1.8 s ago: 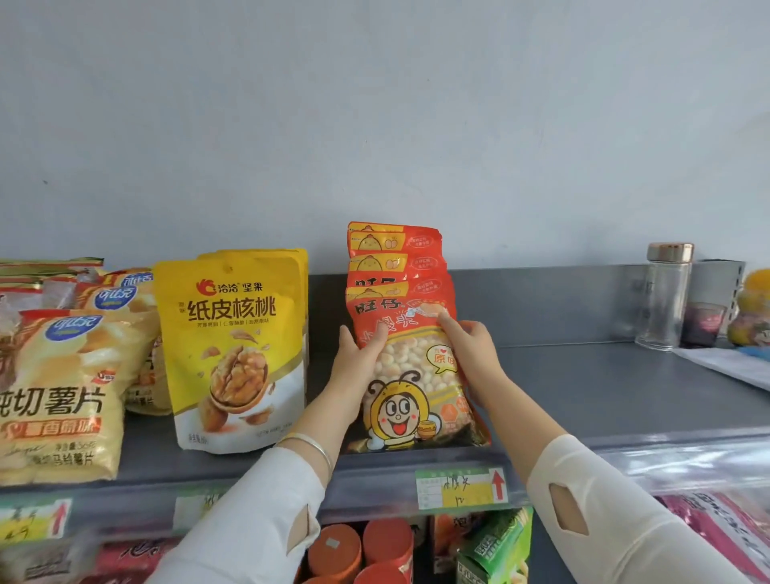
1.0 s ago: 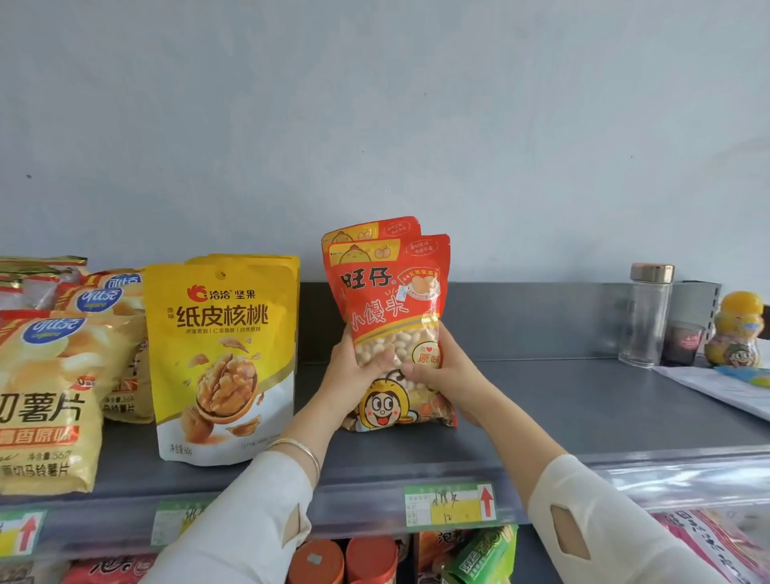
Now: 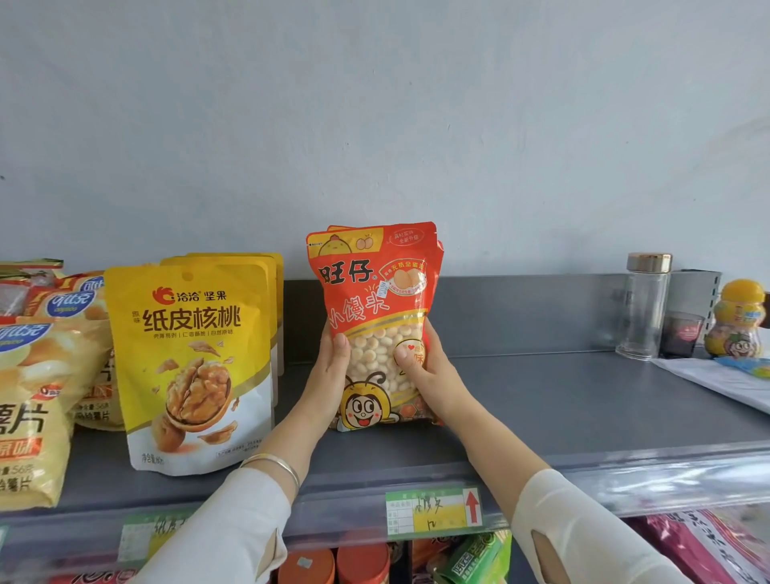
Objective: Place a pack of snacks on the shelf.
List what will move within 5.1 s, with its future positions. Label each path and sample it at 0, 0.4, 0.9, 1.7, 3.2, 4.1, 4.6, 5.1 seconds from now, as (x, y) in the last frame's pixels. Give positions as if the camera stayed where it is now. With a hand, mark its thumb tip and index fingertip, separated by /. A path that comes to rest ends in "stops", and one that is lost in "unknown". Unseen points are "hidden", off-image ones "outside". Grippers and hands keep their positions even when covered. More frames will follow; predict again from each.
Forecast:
red bag of mini bun snacks: (378, 325) (378, 327) (376, 329) (389, 324) (393, 335) stops
left hand: (348, 332)/(348, 305) (353, 328)/(338, 297) (351, 334)/(352, 313) (388, 366)/(360, 305) (238, 423)/(247, 385) outside outside outside/(8, 253)
right hand: (388, 344)/(402, 312) (387, 344)/(417, 301) (385, 336)/(393, 314) (395, 342)/(404, 319) (289, 424)/(291, 402) outside/(4, 390) outside (62, 258)/(63, 247)

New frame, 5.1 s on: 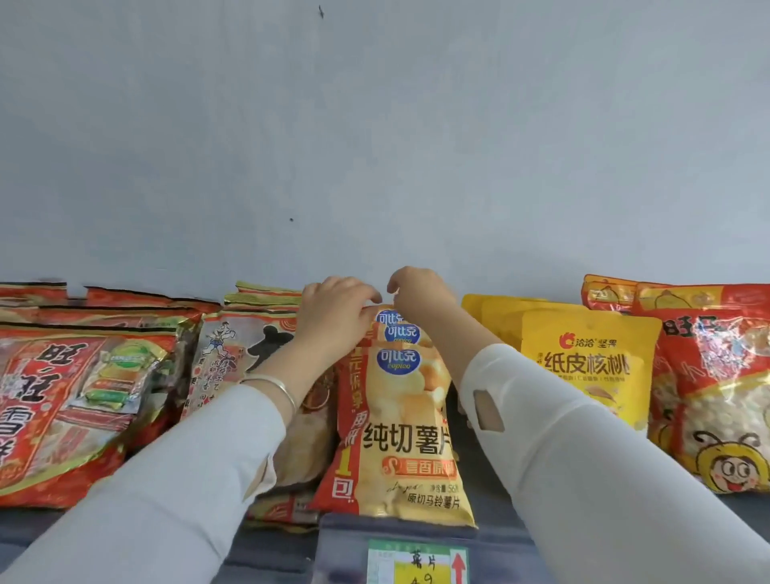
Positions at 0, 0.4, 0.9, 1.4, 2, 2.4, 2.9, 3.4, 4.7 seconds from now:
yellow Copico potato chip bag: (397, 431) (397, 431) (397, 431) (397, 431) (397, 431) (397, 431) (402, 431) (403, 421) (415, 419)
yellow Copico potato chip bag: (390, 317) (389, 316) (403, 315) (411, 315) (414, 318) (407, 317) (414, 315) stops
left hand: (373, 296)/(379, 290) (371, 300)/(372, 302) (402, 326)/(392, 325) (403, 308)/(394, 307) (400, 295)/(402, 301) (392, 284)/(400, 293) (370, 350)/(356, 317) (421, 454)/(365, 374) (530, 340)/(521, 305)
right hand: (406, 296)/(393, 285) (396, 295)/(389, 291) (411, 292)/(406, 295) (423, 297)/(418, 299) (419, 300)/(418, 298) (415, 295)/(410, 297) (386, 344)/(390, 338) (396, 380)/(418, 344) (639, 343)/(634, 341)

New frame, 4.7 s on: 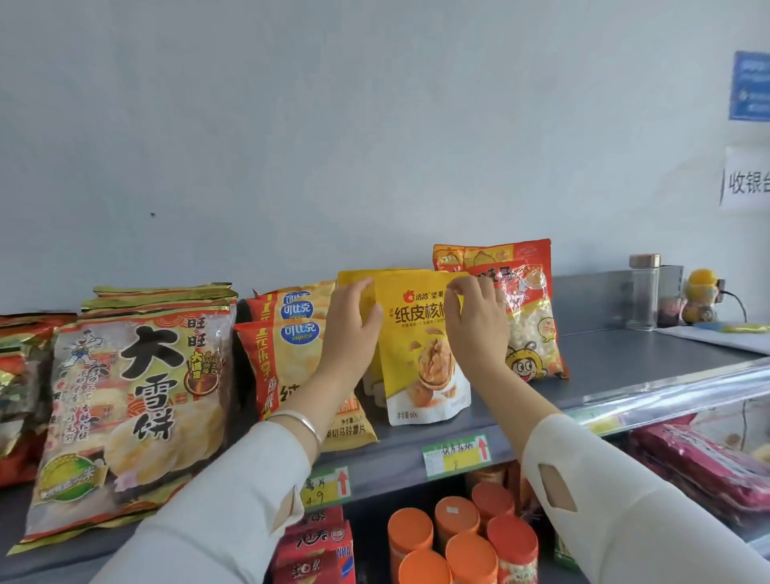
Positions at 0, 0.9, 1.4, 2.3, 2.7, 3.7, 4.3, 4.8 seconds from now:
yellow walnut pouch: hidden (379, 270) (376, 272) (391, 269) (390, 270) (402, 266) (402, 266) hidden
yellow walnut pouch: hidden (406, 279) (406, 279) (406, 279) (406, 279) (406, 279) (417, 275) (433, 272)
left hand: (379, 299)/(371, 274) (364, 250)/(372, 252) (362, 270)/(362, 270) (379, 258)/(378, 266) (379, 269)/(379, 270) (388, 268)/(391, 263) (404, 277)/(405, 281) (421, 261)/(420, 267)
right hand: (452, 290)/(451, 289) (393, 256)/(382, 254) (387, 269)/(381, 265) (381, 263)/(386, 269) (402, 271)/(401, 271) (415, 267)/(407, 265) (427, 273)/(421, 273) (419, 260)/(422, 270)

